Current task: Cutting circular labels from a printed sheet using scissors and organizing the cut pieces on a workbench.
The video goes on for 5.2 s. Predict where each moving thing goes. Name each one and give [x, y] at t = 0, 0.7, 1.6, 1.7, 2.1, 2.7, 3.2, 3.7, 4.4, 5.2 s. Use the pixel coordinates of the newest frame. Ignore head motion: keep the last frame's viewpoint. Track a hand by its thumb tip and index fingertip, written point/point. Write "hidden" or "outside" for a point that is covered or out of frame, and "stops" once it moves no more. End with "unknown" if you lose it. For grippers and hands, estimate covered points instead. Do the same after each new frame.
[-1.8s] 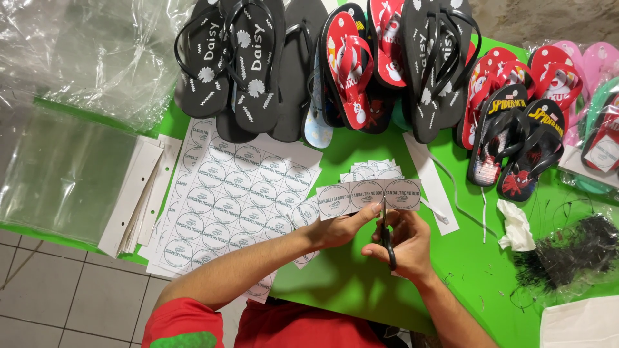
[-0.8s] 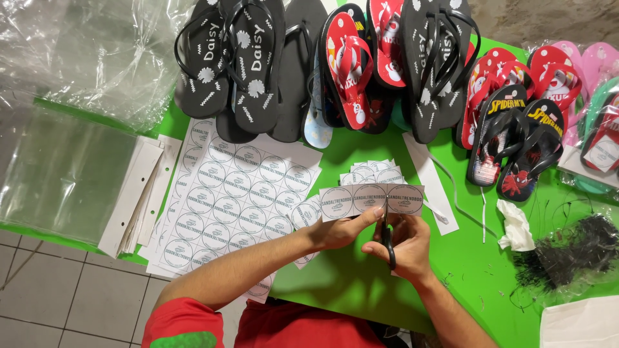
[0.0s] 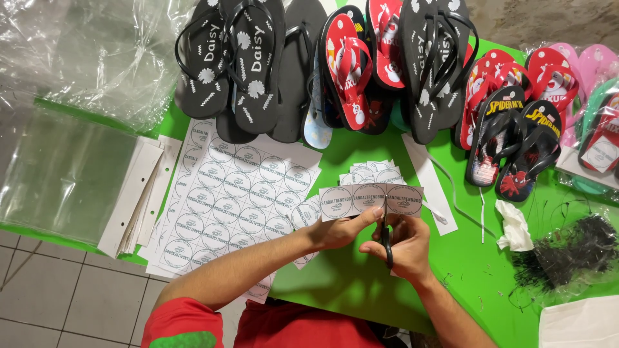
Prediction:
printed label strip: [370, 201] [373, 204] [373, 204] [375, 200] [376, 203] [378, 205] [378, 205] [378, 206] [363, 206] [347, 195]
right hand: [363, 245]/[380, 212] [362, 244]/[383, 213] [361, 243]/[382, 215] [361, 242]/[383, 216] [364, 242]/[385, 216] [360, 236]/[386, 214] [362, 237]/[385, 217] [362, 234]/[388, 218] [362, 239]/[381, 207] [392, 221]/[371, 218]

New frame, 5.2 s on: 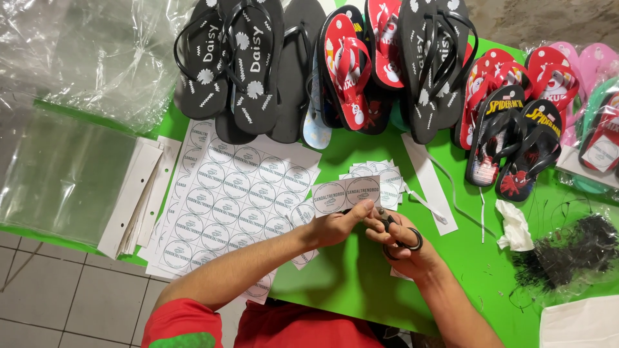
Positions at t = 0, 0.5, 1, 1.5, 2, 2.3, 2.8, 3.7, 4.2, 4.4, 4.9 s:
black-handled scissors: [392, 225] [416, 214] [431, 206] [434, 207] [401, 223] [390, 231] stops
printed label strip: [346, 195] [368, 209] [379, 204] [383, 203] [368, 177] [370, 179] [375, 187] [378, 192] stops
left hand: [377, 205]/[378, 219] [389, 223]/[385, 232] [379, 208]/[363, 222] [374, 205]/[371, 216] [368, 183]/[367, 201] [370, 190]/[359, 209] [372, 198]/[357, 216] [371, 205]/[361, 217] [373, 205]/[366, 215] stops
right hand: [391, 221]/[370, 218] [391, 217]/[398, 200] [401, 207]/[420, 185] [406, 204]/[430, 175] [375, 239]/[388, 191] [366, 248]/[383, 194] [364, 253]/[377, 197] [368, 252]/[380, 192] [367, 250]/[377, 195] stops

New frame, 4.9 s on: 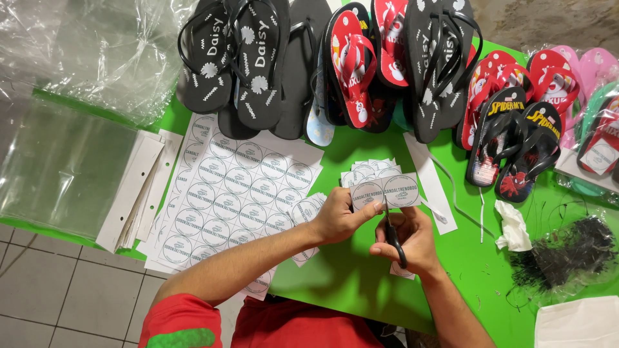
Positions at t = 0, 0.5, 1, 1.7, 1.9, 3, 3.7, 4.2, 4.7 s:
printed label strip: [385, 193] [384, 194] [385, 197] [386, 198] [386, 198] [388, 201] stops
left hand: [378, 205]/[373, 215] [377, 205]/[371, 215] [379, 208]/[372, 218] [377, 210]/[370, 220] [377, 210]/[371, 220] [380, 212]/[373, 223] [383, 214]/[376, 225] [381, 207]/[359, 221] [380, 205]/[357, 224]
right hand: [369, 249]/[379, 197] [369, 248]/[381, 194] [368, 248]/[379, 198] [367, 245]/[377, 202] [368, 243]/[377, 206] [363, 239]/[378, 234] stops

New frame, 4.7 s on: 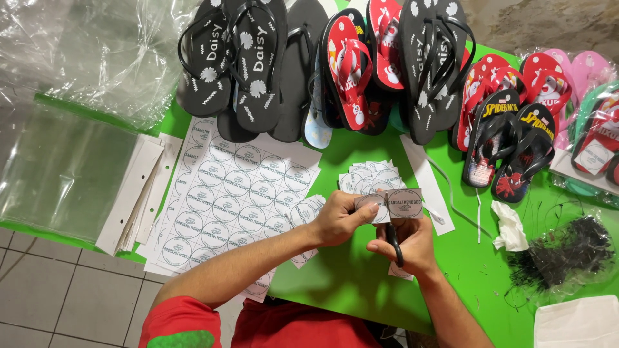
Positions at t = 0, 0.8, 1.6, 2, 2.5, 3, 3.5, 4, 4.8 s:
black-handled scissors: [390, 230] [390, 232] [390, 232] [393, 233] [395, 228] [384, 266] [456, 265] [471, 267] [471, 266]
printed label strip: [387, 205] [387, 207] [386, 208] [375, 209] [364, 200] [359, 192] [377, 198] [388, 196] [388, 196]
left hand: [376, 205]/[354, 224] [377, 207]/[354, 225] [377, 208]/[369, 227] [377, 206]/[369, 226] [374, 198]/[365, 219] [363, 196]/[344, 208] [372, 220]/[362, 220] [381, 204]/[380, 192] [405, 218]/[412, 222]
right hand: [362, 240]/[379, 233] [358, 239]/[378, 239] [360, 239]/[379, 240] [359, 242]/[378, 228] [386, 236]/[382, 223] [365, 296]/[374, 251] [430, 278]/[460, 277] [448, 280]/[483, 282] [457, 285]/[462, 275]

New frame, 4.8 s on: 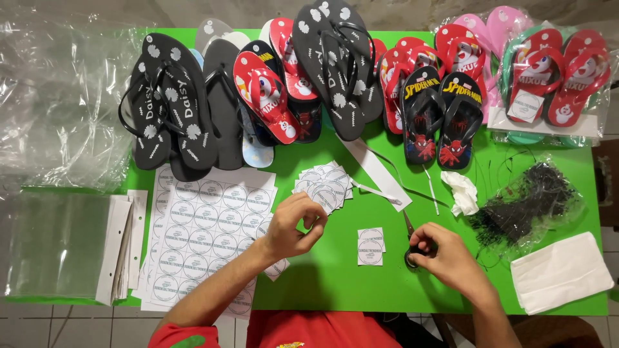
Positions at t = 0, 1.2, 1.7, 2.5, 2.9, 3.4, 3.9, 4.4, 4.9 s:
black-handled scissors: [413, 240] [449, 257] [445, 243] [450, 240] stops
small stack of square labels: [370, 246] [370, 246] [374, 241] [370, 249] [368, 251] [364, 252] [343, 207] hidden hidden
thin paper offcuts: [376, 192] [376, 192] [376, 192] [376, 192] [376, 192] [376, 192] [376, 192] [376, 180] [429, 221]
left hand: [320, 218]/[322, 221] [308, 270]/[306, 252] [370, 248]/[376, 227] [360, 248]/[367, 234] [362, 250]/[359, 247] [361, 250]/[364, 240] [319, 223]/[309, 193] [330, 231]/[333, 192] [333, 241]/[336, 202]
right hand: [410, 260]/[412, 250] [444, 273]/[457, 255] [445, 255]/[446, 246] [393, 223]/[396, 218] [386, 226]/[388, 219] [364, 259]/[363, 235] [353, 210]/[353, 198] [370, 182]/[373, 180] [377, 190]/[373, 179]

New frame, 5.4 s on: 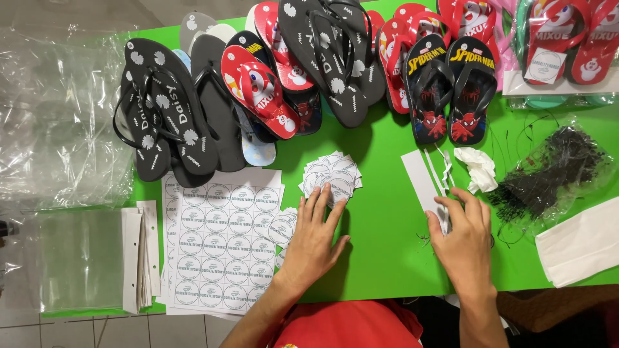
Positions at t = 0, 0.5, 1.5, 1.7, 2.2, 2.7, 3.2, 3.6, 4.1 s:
pile of cut labels: [331, 178] [331, 178] [331, 188] [333, 189] [350, 209] [348, 204] [346, 209] [345, 207] [340, 211]
wide white paper strip: [425, 189] [417, 179] [431, 201] stops
thin paper offcuts: [441, 189] [460, 246] [454, 219] stops
left hand: [347, 235]/[344, 200] [325, 230]/[326, 199] [333, 223]/[324, 189] [333, 222]/[327, 189] [347, 234]/[341, 197] [345, 214]/[362, 202] [287, 187]/[311, 170] [308, 161]/[335, 151] [318, 166]/[341, 165]
right hand: [429, 214]/[438, 198] [382, 211]/[397, 173] [334, 204]/[327, 171] [336, 205]/[329, 167] [354, 189]/[348, 182] [342, 218]/[339, 205] [346, 221]/[352, 202] [354, 220]/[349, 196] [348, 198]/[345, 193]

